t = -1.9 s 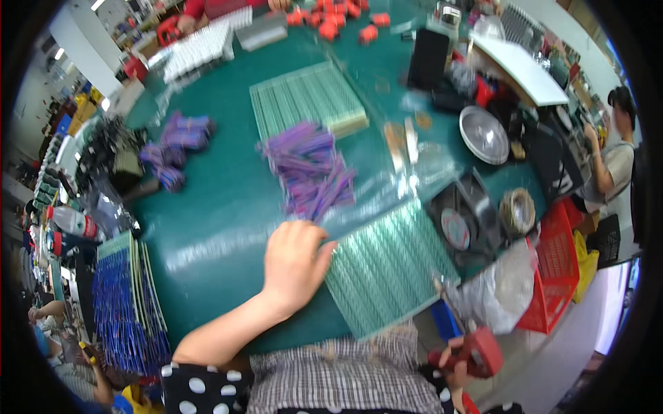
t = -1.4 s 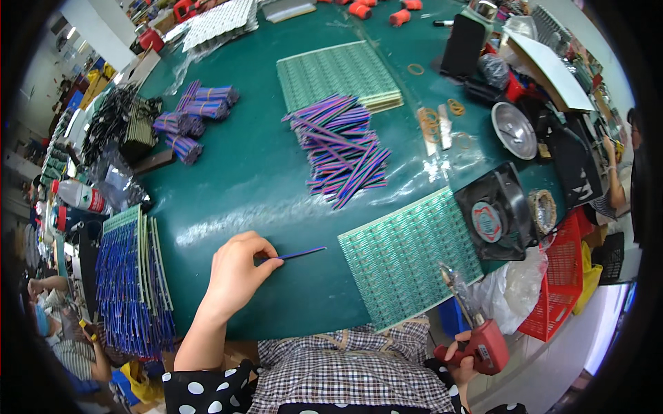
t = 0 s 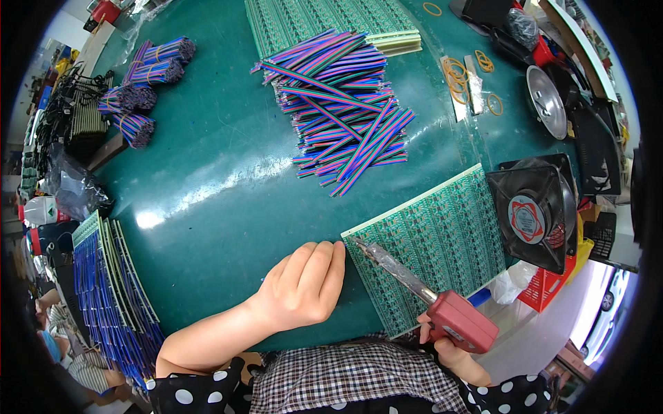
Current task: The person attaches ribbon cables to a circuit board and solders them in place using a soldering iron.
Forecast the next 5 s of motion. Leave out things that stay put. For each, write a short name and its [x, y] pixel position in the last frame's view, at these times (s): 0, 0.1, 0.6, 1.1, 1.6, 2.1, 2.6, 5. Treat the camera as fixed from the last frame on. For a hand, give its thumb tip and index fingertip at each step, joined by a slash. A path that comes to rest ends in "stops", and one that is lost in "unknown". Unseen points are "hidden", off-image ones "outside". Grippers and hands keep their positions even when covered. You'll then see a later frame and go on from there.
red soldering gun: [445, 310] [445, 311] [442, 311] [437, 311] [444, 311] [447, 309] [447, 315] [564, 390]
right hand: [420, 344]/[431, 301] [415, 340]/[434, 301] [413, 339]/[434, 299] [410, 343]/[431, 301] [415, 348]/[430, 308] [433, 343]/[429, 311] [436, 349]/[440, 304] [538, 408]/[552, 391]

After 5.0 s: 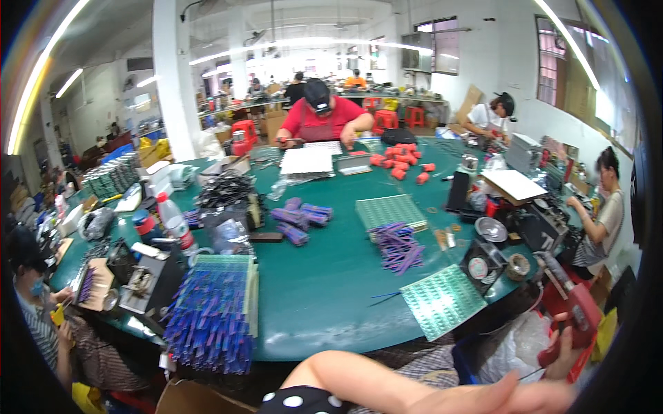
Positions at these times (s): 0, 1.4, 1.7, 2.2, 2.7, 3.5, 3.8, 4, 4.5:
red soldering gun: [573, 302] [493, 343] [490, 342] [464, 349] [459, 349] [460, 353] [457, 358] [456, 352] [458, 352]
multicolor ribbon cable: hidden [402, 257] [391, 289] hidden hidden hidden hidden hidden hidden
right hand: [569, 328]/[569, 316] [480, 357]/[480, 347] [477, 351]/[472, 356] [451, 369]/[459, 345] [445, 369]/[452, 347] [444, 374]/[453, 351] [441, 378]/[449, 359] [441, 370]/[449, 351] [445, 372]/[451, 351]

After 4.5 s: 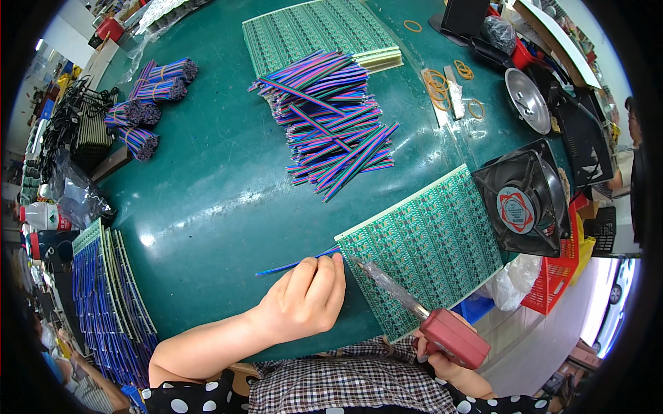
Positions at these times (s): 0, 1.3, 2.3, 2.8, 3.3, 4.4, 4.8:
red soldering gun: [437, 326] [435, 320] [461, 322] [561, 265] [564, 323] [465, 337] [445, 329]
multicolor ribbon cable: hidden hidden hidden hidden [338, 165] [340, 269] hidden
left hand: [326, 270]/[331, 257] [329, 269]/[332, 259] [324, 272]/[335, 253] [357, 163]/[351, 146] [346, 143]/[342, 137] [322, 287]/[334, 268] [325, 281]/[338, 264]
right hand: [411, 361]/[428, 318] [410, 353]/[427, 314] [437, 355]/[444, 318] [543, 273]/[558, 262] [545, 335]/[556, 319] [445, 371]/[444, 334] [419, 362]/[440, 316]

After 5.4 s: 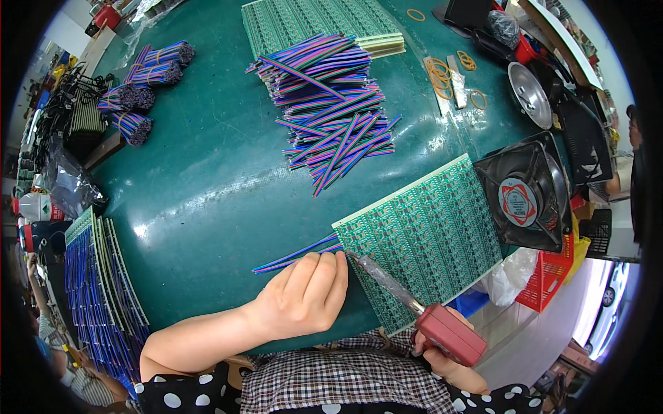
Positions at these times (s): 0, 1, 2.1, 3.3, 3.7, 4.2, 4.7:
red soldering gun: [433, 322] [432, 325] [452, 313] [468, 317] [462, 319] [443, 324] [438, 326]
multicolor ribbon cable: hidden hidden hidden [268, 185] [350, 272] hidden hidden
left hand: [324, 270]/[336, 255] [324, 271]/[336, 255] [327, 271]/[333, 256] [280, 191]/[281, 180] [334, 293]/[343, 274] [329, 283]/[337, 265] [329, 284]/[338, 266]
right hand: [408, 353]/[430, 309] [408, 357]/[430, 314] [423, 349]/[437, 303] [451, 351]/[457, 311] [443, 357]/[455, 305] [410, 352]/[430, 320] [411, 353]/[430, 320]

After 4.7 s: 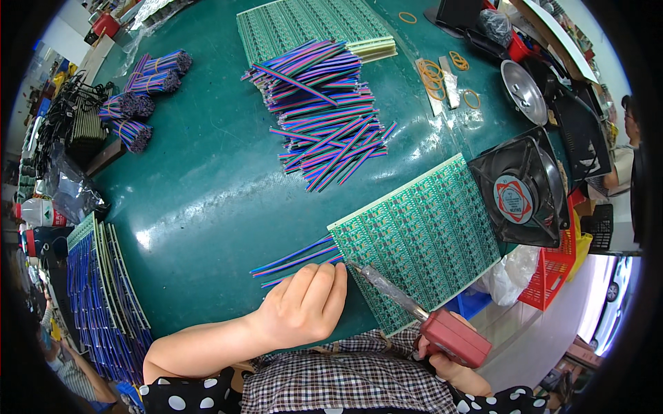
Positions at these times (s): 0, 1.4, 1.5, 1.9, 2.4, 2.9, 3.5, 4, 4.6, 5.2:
red soldering gun: [438, 326] [438, 329] [437, 326] [463, 334] [563, 261] [555, 304] [497, 345] [448, 338] [436, 330] [440, 337]
multicolor ribbon cable: hidden hidden hidden hidden hidden [362, 149] [360, 282] hidden hidden hidden
left hand: [326, 286]/[334, 267] [325, 283]/[335, 266] [325, 281]/[336, 265] [324, 282]/[336, 264] [341, 134]/[333, 127] [351, 139]/[345, 134] [342, 286]/[350, 273] [325, 291]/[337, 271] [329, 288]/[337, 273] [332, 287]/[338, 273]
right hand: [411, 354]/[430, 321] [411, 355]/[431, 319] [413, 357]/[433, 318] [421, 362]/[435, 334] [545, 277]/[554, 265] [538, 313]/[548, 300] [473, 373]/[478, 334] [423, 372]/[444, 324] [412, 362]/[432, 321] [413, 370]/[435, 328]

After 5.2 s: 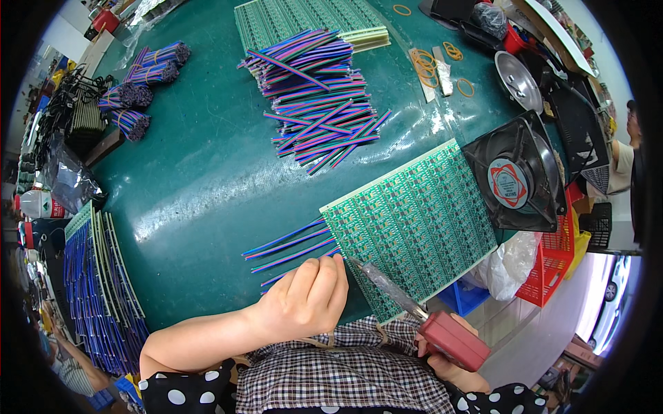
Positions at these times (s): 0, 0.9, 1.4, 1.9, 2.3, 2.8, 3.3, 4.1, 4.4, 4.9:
red soldering gun: [437, 328] [551, 333] [557, 284] [555, 312] [555, 316] [460, 327] [440, 328] [433, 330] [437, 332] [429, 333]
multicolor ribbon cable: hidden [315, 251] [298, 275] stops
multicolor ribbon cable: hidden hidden hidden [341, 131] [295, 190] [343, 267] hidden hidden hidden hidden
left hand: [326, 273]/[331, 258] [311, 271]/[319, 257] [349, 209]/[353, 197] [349, 125]/[345, 119] [324, 143]/[325, 142] [322, 286]/[337, 266] [329, 281]/[335, 266] stops
right hand: [410, 362]/[431, 319] [527, 343]/[539, 313] [540, 293]/[550, 280] [538, 317]/[552, 304] [538, 327]/[548, 308] [441, 364]/[447, 325] [414, 357]/[430, 325] [409, 361]/[428, 320] stops

